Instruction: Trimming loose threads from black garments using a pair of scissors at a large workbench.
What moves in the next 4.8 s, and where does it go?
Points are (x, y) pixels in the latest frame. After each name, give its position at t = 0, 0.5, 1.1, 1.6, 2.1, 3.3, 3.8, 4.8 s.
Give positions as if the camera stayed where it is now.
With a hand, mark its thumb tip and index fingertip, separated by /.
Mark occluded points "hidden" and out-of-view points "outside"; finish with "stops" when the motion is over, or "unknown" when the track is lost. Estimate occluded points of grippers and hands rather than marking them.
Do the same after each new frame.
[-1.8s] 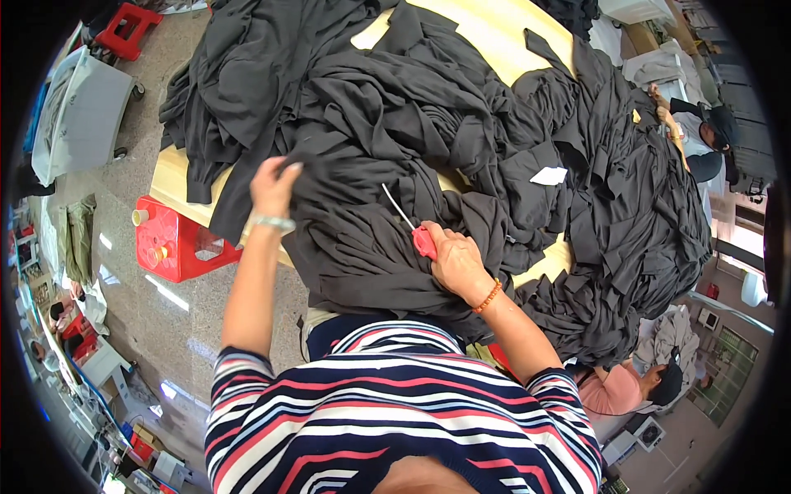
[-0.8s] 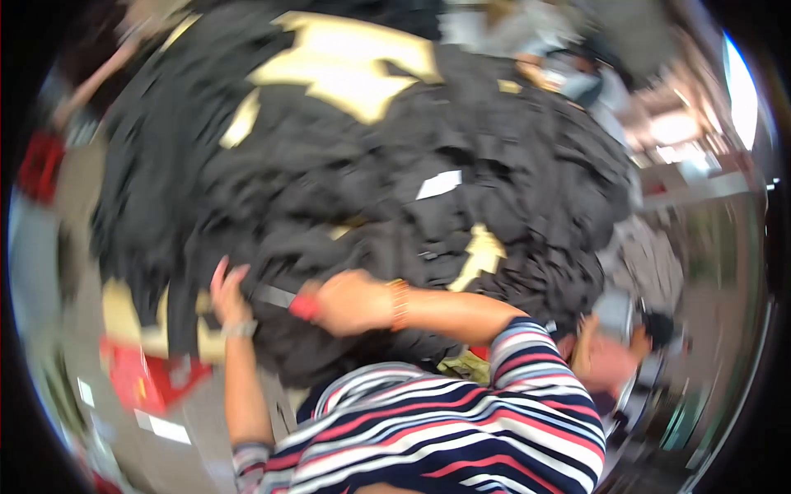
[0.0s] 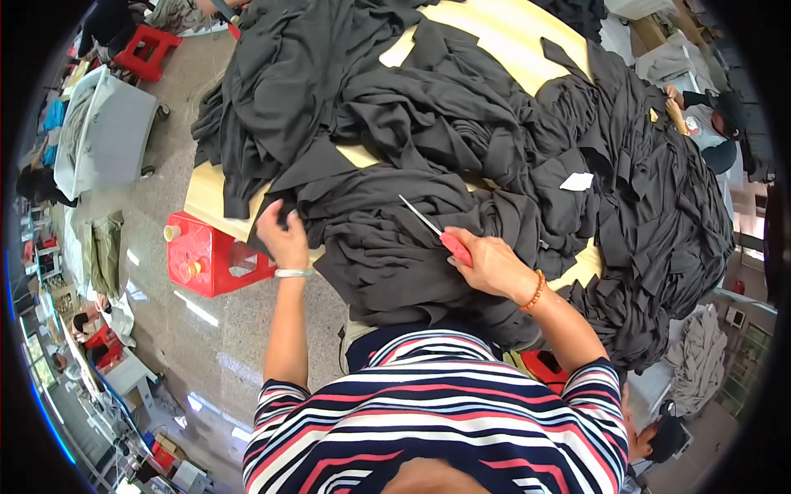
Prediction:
red air blow gun with metal nozzle: (452, 245) (390, 253) (448, 246) (538, 195) (449, 173) (540, 228) (531, 343) (538, 313)
black garment: (389, 241) (381, 223) (347, 214) stops
black garment: (408, 123) (408, 123) (408, 123) (469, 176) (453, 244) (500, 265) (486, 239) (459, 248)
left hand: (297, 213)/(278, 203) (301, 186)/(310, 182) (354, 170)/(342, 135) (447, 297)/(462, 274) (403, 213)/(389, 210) (443, 257)/(431, 240) (473, 286)/(475, 251) (427, 225)/(426, 215)
right hand: (453, 260)/(451, 229) (400, 269)/(397, 245) (458, 257)/(449, 237) (526, 204)/(527, 172) (464, 197)/(460, 180) (533, 245)/(542, 215) (535, 360)/(528, 327) (535, 331)/(533, 292)

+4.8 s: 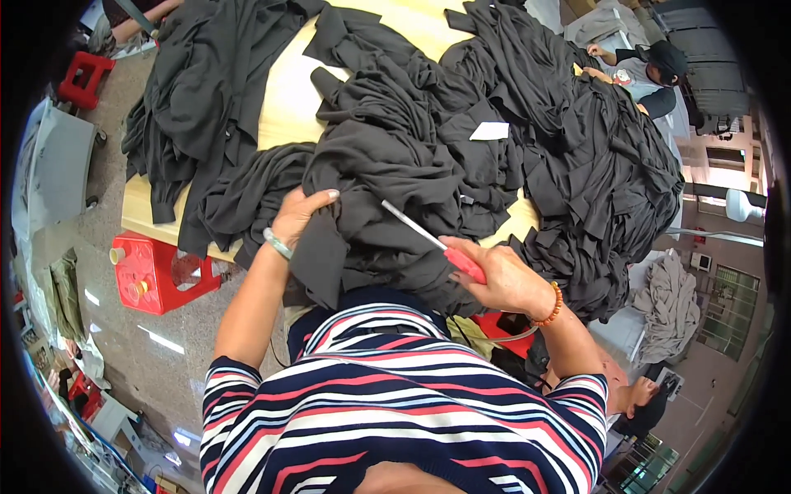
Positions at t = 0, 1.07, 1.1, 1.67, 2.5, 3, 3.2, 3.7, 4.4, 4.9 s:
red air blow gun with metal nozzle: (460, 259) (414, 197) (415, 200) (485, 179) (488, 208) (464, 310) (462, 306) (482, 294) (434, 197) (446, 204)
black garment: (371, 210) (353, 216) (353, 216) hidden hidden hidden hidden hidden hidden hidden
black garment: (371, 101) (372, 115) (372, 117) (401, 210) (400, 216) (417, 211) (420, 211) (409, 205) (370, 207) (370, 207)
black garment: (377, 52) (377, 52) (377, 52) (377, 52) (377, 52) (377, 52) (377, 52) (377, 52) (377, 52) (395, 80)
left hand: (332, 190)/(333, 183) (332, 132)/(327, 121) (325, 128)/(322, 117) (318, 310)/(342, 303) (326, 309)/(314, 295) (377, 243)/(382, 220) (368, 247)/(376, 233) (361, 231)/(377, 215) (302, 205)/(305, 193) (339, 34)/(318, 17)
right hand: (462, 278)/(450, 238) (414, 209)/(412, 182) (415, 213)/(412, 186) (482, 192)/(475, 160) (486, 224)/(485, 195) (474, 316)/(463, 280) (468, 326)/(456, 293) (483, 310)/(472, 278) (436, 210)/(434, 183) (439, 216)/(440, 190)

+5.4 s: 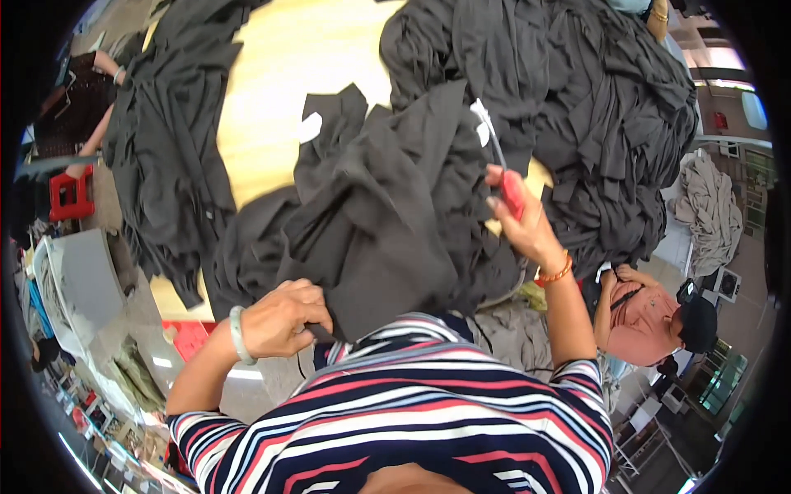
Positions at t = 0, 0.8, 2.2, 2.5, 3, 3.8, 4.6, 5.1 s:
red air blow gun with metal nozzle: (510, 191) (478, 269) (366, 329) (411, 333) (423, 319) (376, 312) (379, 373) (357, 375)
black garment: (383, 216) (383, 202) (357, 194) (388, 183) stops
left hand: (310, 331)/(320, 323) (386, 253)/(394, 225) (298, 219)/(299, 209) (347, 288)/(355, 264) (379, 337)/(380, 327) (357, 320)/(352, 312) (370, 387)/(366, 380) (345, 392)/(340, 385)
right hand: (494, 203)/(493, 171) (476, 293)/(468, 259) (368, 350)/(373, 326) (394, 341)/(427, 324) (409, 347)/(452, 328) (414, 431)/(411, 423) (413, 459)/(412, 451) (409, 452)/(409, 443)

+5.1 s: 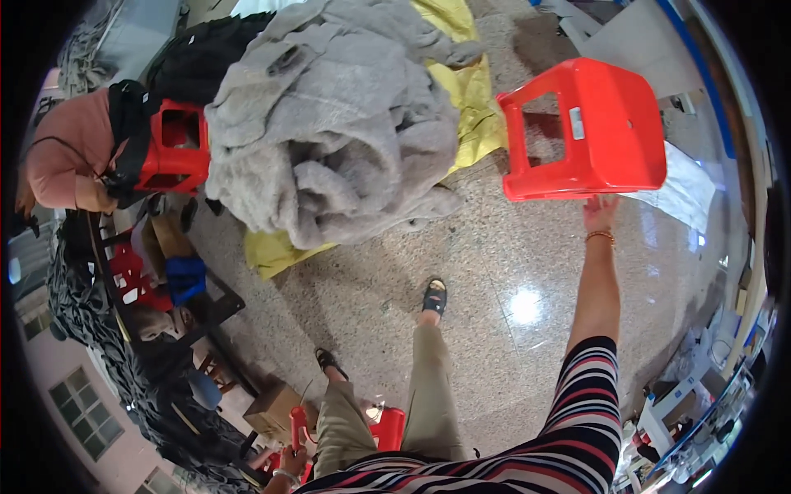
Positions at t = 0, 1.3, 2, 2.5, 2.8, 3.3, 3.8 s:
red air blow gun with metal nozzle: (298, 425) (298, 423) (242, 460) (221, 412) (213, 369) (196, 331) (201, 309)
red plastic stool: (587, 130) (542, 409) (218, 411) (187, 342) (200, 303) (192, 293) (192, 293)
left hand: (305, 448)/(302, 447) (308, 444)/(311, 441) (253, 479)/(258, 472) (226, 436)/(231, 429) (220, 393)/(225, 390) (200, 344)/(202, 344) (218, 333)/(214, 331)
right hand: (621, 197)/(602, 193) (673, 437)/(677, 386) (238, 368)/(262, 375) (209, 301)/(227, 312) (227, 259)/(242, 272) (271, 279)/(276, 285) (285, 258)/(292, 262)

